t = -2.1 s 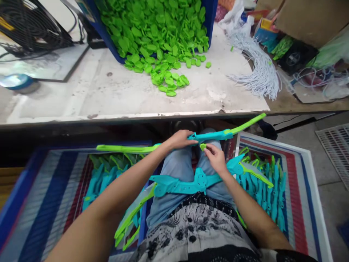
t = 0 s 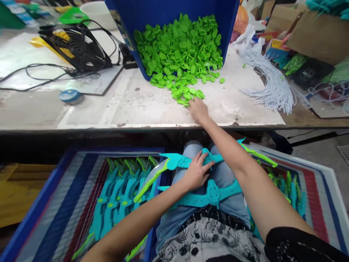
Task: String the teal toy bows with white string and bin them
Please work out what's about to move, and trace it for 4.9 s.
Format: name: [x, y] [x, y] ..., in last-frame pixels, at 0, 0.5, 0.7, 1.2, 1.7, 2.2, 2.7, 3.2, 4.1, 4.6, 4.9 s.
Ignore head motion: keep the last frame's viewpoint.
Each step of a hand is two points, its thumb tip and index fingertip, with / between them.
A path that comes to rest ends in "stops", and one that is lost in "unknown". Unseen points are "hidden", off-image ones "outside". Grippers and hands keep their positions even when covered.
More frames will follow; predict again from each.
teal toy bow with green tips: [212, 195] [212, 195] [212, 195] [212, 195] [212, 195] [212, 195] [212, 195] [212, 195] [212, 195] [214, 189] [213, 182]
small green plastic cap: hidden hidden hidden hidden hidden hidden hidden hidden hidden [219, 114] [231, 177]
left hand: [207, 169]/[212, 159] [207, 150]/[210, 149] [207, 149]/[209, 148] [210, 156]/[209, 149] [210, 155]/[209, 148] [210, 154]/[209, 149] [209, 153]/[209, 149] [211, 154]/[210, 149] [210, 167]/[211, 162] [213, 202]/[210, 175] [214, 191]/[211, 176]
right hand: [188, 106]/[188, 104] [210, 158]/[212, 158] [208, 157]/[211, 158] [206, 161]/[213, 153] [205, 158]/[210, 152] [205, 158]/[210, 153] [206, 158]/[211, 152] [208, 160]/[215, 152] [209, 103]/[207, 98] [219, 114]/[218, 114] [230, 181]/[230, 174]

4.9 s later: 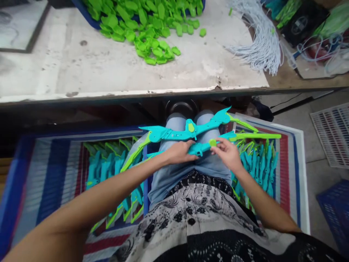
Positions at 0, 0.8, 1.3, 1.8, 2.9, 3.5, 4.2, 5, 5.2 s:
teal toy bow with green tips: [196, 150] [194, 139] [194, 142] [195, 154] [194, 153] [195, 153] [194, 154] stops
small green plastic cap: [213, 143] [196, 145] hidden hidden hidden hidden hidden hidden hidden
small green plastic cap: hidden hidden hidden hidden [190, 69] [196, 145] [195, 153] stops
left hand: [197, 158]/[195, 145] [197, 141]/[189, 141] [196, 148]/[188, 145] [193, 165]/[200, 150] [194, 151]/[193, 141] [194, 146]/[194, 149] [196, 154]/[195, 151] [196, 152]/[195, 148] [193, 149]/[193, 146]
right hand: [211, 146]/[212, 141] [196, 146]/[199, 146] [193, 150]/[196, 152] [194, 79]/[190, 79] [192, 73]/[189, 67] [194, 152]/[192, 143] [196, 157]/[192, 153] [193, 157]/[194, 137] [197, 152]/[196, 141]

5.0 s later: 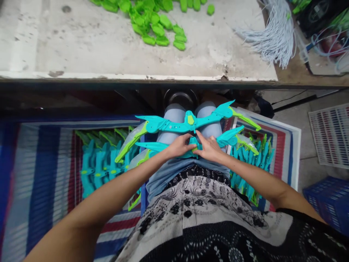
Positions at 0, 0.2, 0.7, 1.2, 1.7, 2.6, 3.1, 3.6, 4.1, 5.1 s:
teal toy bow with green tips: [190, 122] [190, 122] [189, 121] [185, 120] stops
white string: hidden hidden hidden [271, 111] [259, 117] [253, 118] [196, 168] [198, 163] stops
white string: hidden hidden hidden hidden hidden hidden hidden hidden [272, 92] [262, 105]
left hand: [197, 146]/[195, 141] [194, 143]/[193, 140] [194, 129]/[190, 117] [222, 142]/[221, 139] [245, 159]/[246, 157] [254, 159]/[251, 162] unknown
right hand: [193, 150]/[195, 130] [197, 146]/[197, 135] [268, 69]/[270, 70] [271, 136]/[269, 137] [263, 159]/[260, 159] [254, 159]/[255, 154] [252, 158]/[256, 147] [265, 66]/[268, 66] [268, 100]/[269, 103] [259, 127]/[255, 128]

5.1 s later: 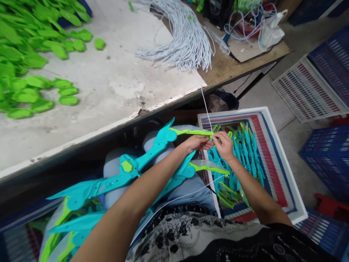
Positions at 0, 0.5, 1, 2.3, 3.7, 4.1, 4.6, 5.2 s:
teal toy bow with green tips: [128, 170] [127, 167] [130, 170] [136, 158] [93, 204] [87, 210] [61, 228] [52, 236]
white string: [207, 113] [195, 141] [80, 225] hidden outside hidden hidden hidden
left hand: [212, 138]/[212, 140] [164, 148]/[163, 150] [38, 244]/[49, 232] outside outside outside outside outside
right hand: [214, 137]/[212, 138] [211, 139]/[215, 124] [187, 137]/[186, 129] [124, 171]/[113, 167] outside outside outside outside

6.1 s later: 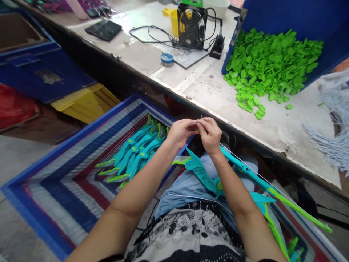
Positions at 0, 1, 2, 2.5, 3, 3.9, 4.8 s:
teal toy bow with green tips: [243, 167] [245, 170] [241, 174] stops
teal toy bow with green tips: [219, 188] [219, 188] [230, 197] [227, 189] [220, 209] [222, 214] [210, 219]
white string: hidden hidden [191, 200] [192, 209] [215, 234] [185, 217] [182, 214]
white string: [248, 168] [231, 174] [210, 180] stops
left hand: [197, 121]/[195, 123] [200, 131]/[201, 132] [176, 197]/[175, 196] [179, 195]/[172, 204] [197, 206]/[199, 204] [167, 152]/[166, 154] [166, 150]/[167, 149]
right hand: [199, 123]/[194, 122] [203, 128]/[201, 132] [182, 159]/[180, 159] [177, 164]/[175, 154] [173, 174]/[169, 160] [184, 172]/[180, 157] [168, 149]/[166, 148]

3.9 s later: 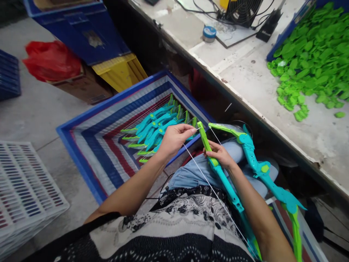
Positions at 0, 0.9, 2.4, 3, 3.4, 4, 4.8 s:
teal toy bow with green tips: [236, 202] [232, 202] [235, 199] [241, 203] [235, 203] [230, 202] [238, 195]
white string: [213, 191] [207, 188] [222, 184] [228, 190] [216, 189] [214, 194] [234, 198]
white string: [232, 159] [232, 159] [232, 159] [232, 159] [232, 159] [232, 159] [253, 165]
left hand: [199, 130]/[196, 132] [197, 128]/[196, 127] [207, 119]/[201, 123] [208, 123]/[207, 122] [205, 128]/[204, 132] [197, 134]/[198, 137] [232, 182]/[235, 180]
right hand: [206, 154]/[202, 140] [198, 127]/[195, 126] [203, 119]/[197, 115] [206, 119]/[203, 123] [206, 127]/[203, 130] [200, 133]/[196, 135] [258, 168]/[258, 157]

